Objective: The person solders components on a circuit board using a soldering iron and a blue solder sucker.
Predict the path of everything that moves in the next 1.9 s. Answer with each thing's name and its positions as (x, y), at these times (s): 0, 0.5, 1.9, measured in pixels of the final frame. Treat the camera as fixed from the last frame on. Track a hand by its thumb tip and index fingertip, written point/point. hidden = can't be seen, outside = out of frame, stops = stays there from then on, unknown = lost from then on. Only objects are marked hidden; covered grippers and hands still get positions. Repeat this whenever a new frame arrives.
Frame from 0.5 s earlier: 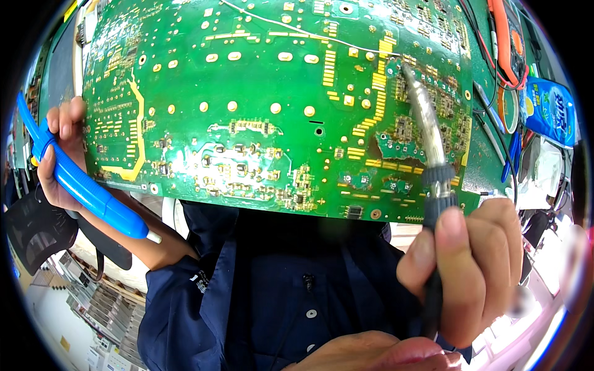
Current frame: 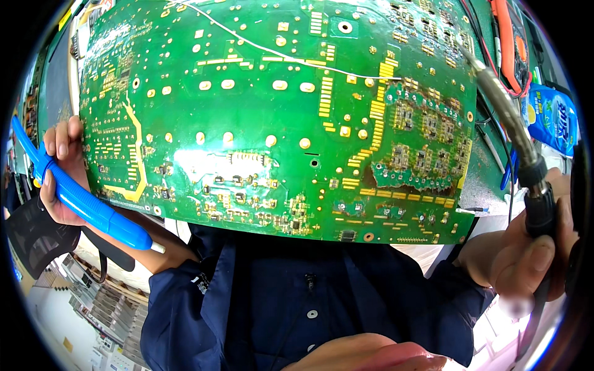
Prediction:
large green circuit board: (271, 116) (269, 119) (246, 73)
blue solder sucker: (82, 201) (80, 202) (69, 77)
soldering iron: (534, 181) (475, 211) hidden
left hand: (48, 183)/(54, 149) (48, 181)/(52, 148) (70, 50)/(51, 56)
right hand: (542, 255)/(566, 205) (478, 254)/(494, 242) unknown

